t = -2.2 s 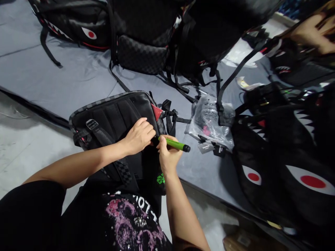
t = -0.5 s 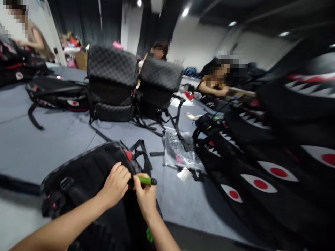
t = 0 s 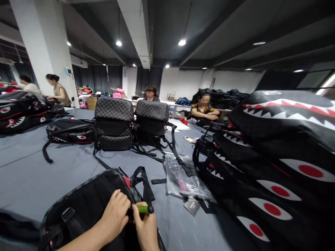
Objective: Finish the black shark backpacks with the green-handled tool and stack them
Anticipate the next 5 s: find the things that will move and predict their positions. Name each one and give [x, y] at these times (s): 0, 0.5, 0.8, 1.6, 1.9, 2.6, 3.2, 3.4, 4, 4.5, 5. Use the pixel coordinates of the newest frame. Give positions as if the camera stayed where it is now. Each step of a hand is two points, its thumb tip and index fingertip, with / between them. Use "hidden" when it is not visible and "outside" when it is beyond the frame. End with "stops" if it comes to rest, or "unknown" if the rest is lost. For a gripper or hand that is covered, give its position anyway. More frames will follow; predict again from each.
green-handled tool: [142, 208] [145, 209] outside outside [130, 239] [145, 233] [135, 223] [135, 223] [135, 223] [132, 222] [128, 223]
black checkered shark backpack: [97, 220] [102, 221] [93, 250] outside outside outside outside outside outside outside outside
left hand: [126, 216]/[130, 210] [119, 208]/[117, 199] [109, 226]/[104, 231] [115, 208]/[124, 176] [115, 217]/[127, 182] [121, 211]/[131, 184] stops
right hand: [135, 204]/[134, 209] [135, 206]/[133, 210] [129, 241]/[130, 220] [112, 248]/[112, 232] [120, 230]/[119, 217] [137, 231]/[135, 218] [128, 224]/[125, 220] [127, 226]/[125, 221] [127, 225]/[127, 220] [124, 225]/[124, 221] [122, 225]/[122, 221]

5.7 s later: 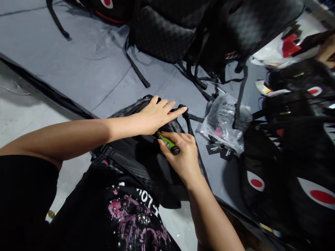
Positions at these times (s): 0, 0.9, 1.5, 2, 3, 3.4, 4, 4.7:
green-handled tool: [168, 143] [170, 145] [167, 145] [159, 139] [155, 138] [152, 136] [154, 137] [158, 139]
left hand: [158, 126]/[185, 108] [157, 125]/[184, 108] [140, 127]/[177, 95] [137, 120]/[172, 100] [137, 116]/[168, 101] stops
right hand: [160, 140]/[161, 138] [161, 140]/[162, 139] [157, 141]/[157, 137] [152, 137]/[153, 133] [145, 133]/[146, 131] [145, 134]/[146, 131] [147, 133]/[148, 132] [149, 132]/[150, 132]

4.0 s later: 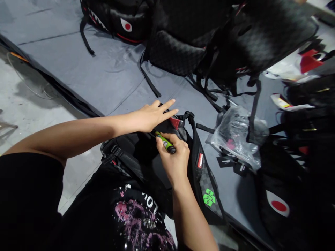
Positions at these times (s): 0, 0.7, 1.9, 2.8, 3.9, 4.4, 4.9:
green-handled tool: [165, 143] [169, 145] [170, 142] [241, 173] [220, 206] [208, 156] [158, 138]
black checkered shark backpack: [154, 162] [155, 162] [152, 158] [149, 162] [156, 172] [156, 172] [157, 165]
small gray tag card: [226, 162] [226, 162] [226, 162] [232, 162] [192, 171] [185, 136] hidden
left hand: [150, 122]/[177, 111] [150, 120]/[177, 111] [150, 122]/[176, 111] [150, 122]/[174, 110] [182, 166]/[191, 176] [139, 132]/[134, 114] [138, 134]/[134, 118]
right hand: [159, 138]/[159, 137] [160, 138]/[161, 137] [160, 136]/[159, 136] [239, 159]/[238, 162] [209, 180]/[197, 176] [195, 145]/[185, 141] [162, 137]/[156, 138]

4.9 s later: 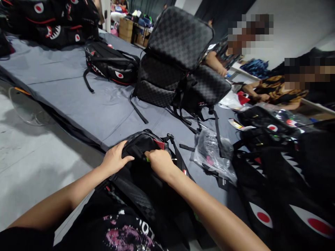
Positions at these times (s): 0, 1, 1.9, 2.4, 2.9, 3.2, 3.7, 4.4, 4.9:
green-handled tool: [148, 159] [135, 146] [204, 146] [243, 146] outside outside hidden [226, 194] [177, 181]
black checkered shark backpack: [149, 185] [145, 185] [277, 184] [282, 25] [228, 63] stops
black checkered shark backpack: outside outside outside outside outside hidden hidden [153, 175] [149, 166]
left hand: [131, 157]/[127, 142] [129, 154]/[125, 142] outside [271, 46]/[283, 36] [218, 96]/[220, 88] [174, 135]/[176, 133] [190, 131]/[183, 121] [135, 134]/[124, 122] [139, 187]/[147, 172]
right hand: [151, 158]/[147, 159] [139, 149]/[134, 147] unknown

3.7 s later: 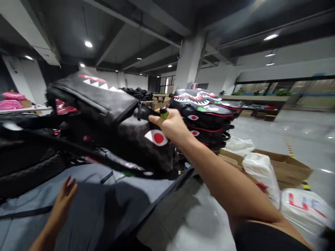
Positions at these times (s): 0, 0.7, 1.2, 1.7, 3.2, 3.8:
green-handled tool: [164, 113] [120, 189] [105, 220] [114, 218] [112, 200] [111, 198]
black checkered shark backpack: [113, 122] [86, 250] [74, 250] [74, 248] [68, 230] [68, 229]
left hand: [75, 181]/[73, 175] outside outside [106, 208]/[100, 202] [95, 205]/[90, 208] [95, 205]/[90, 206]
right hand: [147, 118]/[152, 122] [109, 189]/[112, 184] [103, 224]/[98, 215] [107, 219]/[107, 206] [102, 202]/[103, 206] [101, 201]/[103, 205]

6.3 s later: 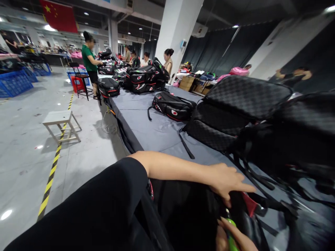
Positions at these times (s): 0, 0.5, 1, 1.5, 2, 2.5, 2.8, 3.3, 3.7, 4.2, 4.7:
green-handled tool: hidden hidden [228, 244] [217, 237] [243, 237] [232, 230] [228, 222] [233, 225] [223, 219] [220, 216] [220, 215]
black checkered shark backpack: [191, 213] [181, 204] [194, 222] [193, 231] [195, 227] [195, 225] stops
left hand: [230, 201]/[254, 190] [187, 195]/[218, 172] [207, 203]/[238, 185] [206, 203]/[247, 199] [207, 201]/[247, 193] [207, 199]/[247, 192] [206, 197]/[245, 191] [206, 194]/[245, 190] [207, 191]/[243, 191] stops

